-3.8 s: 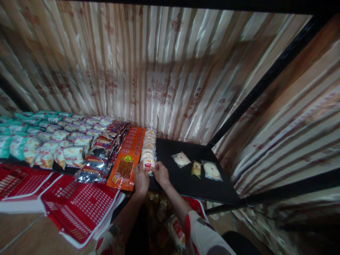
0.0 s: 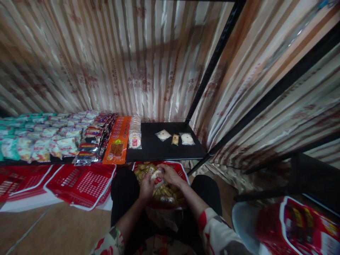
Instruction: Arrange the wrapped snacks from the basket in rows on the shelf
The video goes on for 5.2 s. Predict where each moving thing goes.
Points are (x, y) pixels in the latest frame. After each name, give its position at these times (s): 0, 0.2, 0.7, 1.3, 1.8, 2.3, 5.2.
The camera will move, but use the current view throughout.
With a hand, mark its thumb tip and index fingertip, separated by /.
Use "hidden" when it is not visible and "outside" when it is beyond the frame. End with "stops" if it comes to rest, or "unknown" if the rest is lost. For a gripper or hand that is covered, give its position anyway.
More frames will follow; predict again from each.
round rice cracker packet with red label: (157, 178) (154, 173) (147, 163) (141, 154) (137, 149) (136, 146) (135, 144)
left hand: (153, 179)/(154, 177) (150, 176)/(150, 174) (144, 167)/(144, 166) (137, 159)/(135, 154) (135, 158)/(132, 149) (136, 155)/(133, 146) (168, 168)/(168, 170)
right hand: (159, 176)/(157, 168) (157, 173)/(156, 164) (151, 166)/(154, 163) (145, 155)/(147, 154) (141, 149)/(142, 147) (140, 146)/(140, 145) (177, 171)/(175, 172)

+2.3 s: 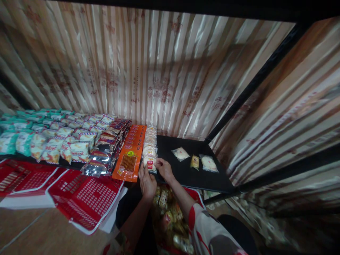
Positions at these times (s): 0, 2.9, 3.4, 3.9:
round rice cracker packet with red label: hidden (191, 203) (189, 201) (173, 193)
left hand: (150, 175)/(148, 163) (194, 205)/(193, 207) (183, 212)/(182, 213) (171, 201)/(170, 202)
right hand: (155, 164)/(155, 162) (197, 204)/(193, 204) (193, 204)/(191, 201) (177, 201)/(176, 195)

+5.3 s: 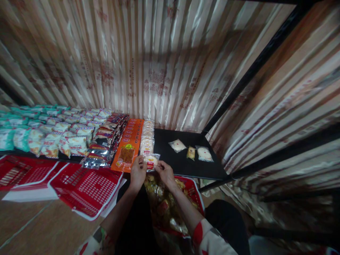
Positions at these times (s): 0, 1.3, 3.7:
left hand: (146, 162)/(144, 157) (144, 166)/(146, 160) (185, 228)/(187, 209)
right hand: (155, 166)/(154, 165) (155, 161)/(156, 159) (183, 195)/(182, 195)

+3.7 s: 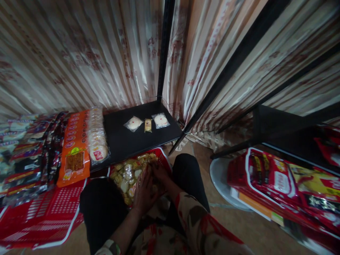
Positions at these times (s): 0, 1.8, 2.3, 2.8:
left hand: (156, 192)/(155, 176) (149, 184)/(145, 173) (149, 184)/(146, 173) (154, 181)/(153, 169)
right hand: (153, 165)/(154, 164) (154, 170)/(151, 172) unknown

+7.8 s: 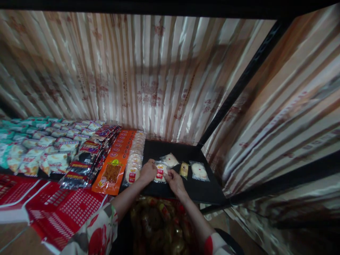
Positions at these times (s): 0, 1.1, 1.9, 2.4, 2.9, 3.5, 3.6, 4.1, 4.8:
round rice cracker packet with red label: (161, 172) (156, 141) (152, 138) stops
round rice cracker packet with red label: (170, 160) (170, 160) (170, 160) (170, 160) (170, 160) (171, 164) (169, 166) (160, 186) (163, 202)
left hand: (154, 166)/(156, 162) (156, 145)/(154, 142) (154, 143)/(154, 143) (154, 142)/(154, 142) (157, 145)/(156, 145) (163, 160)/(164, 161) (163, 163)/(164, 164) (156, 192)/(159, 183) (152, 207)/(158, 198)
right hand: (164, 174)/(165, 175) (158, 144)/(159, 146) (156, 141)/(156, 141) (155, 142)/(155, 140) (159, 146)/(157, 143) (165, 161)/(165, 156) (164, 163)/(164, 158) (164, 186)/(161, 177) (170, 210)/(160, 193)

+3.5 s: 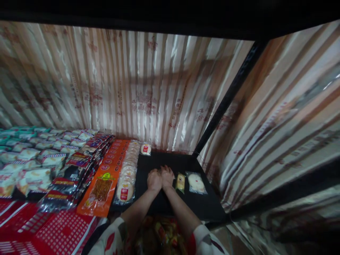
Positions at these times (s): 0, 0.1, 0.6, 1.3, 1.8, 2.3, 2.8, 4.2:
round rice cracker packet with red label: (166, 176) (164, 178) (155, 208) (157, 237) (164, 233) (164, 221) (156, 202) (148, 158)
left hand: (158, 172)/(159, 172) (158, 175)/(159, 176) (150, 210)/(153, 198) (145, 229)/(152, 218) (150, 216)/(153, 203) (155, 205)/(155, 198) (148, 194)/(149, 192) (148, 164)/(146, 160)
right hand: (160, 172)/(160, 167) (159, 175)/(159, 169) (159, 202)/(155, 191) (165, 232)/(154, 211) (167, 215)/(163, 205) (168, 207)/(163, 198) (162, 196)/(160, 198) (153, 161)/(152, 161)

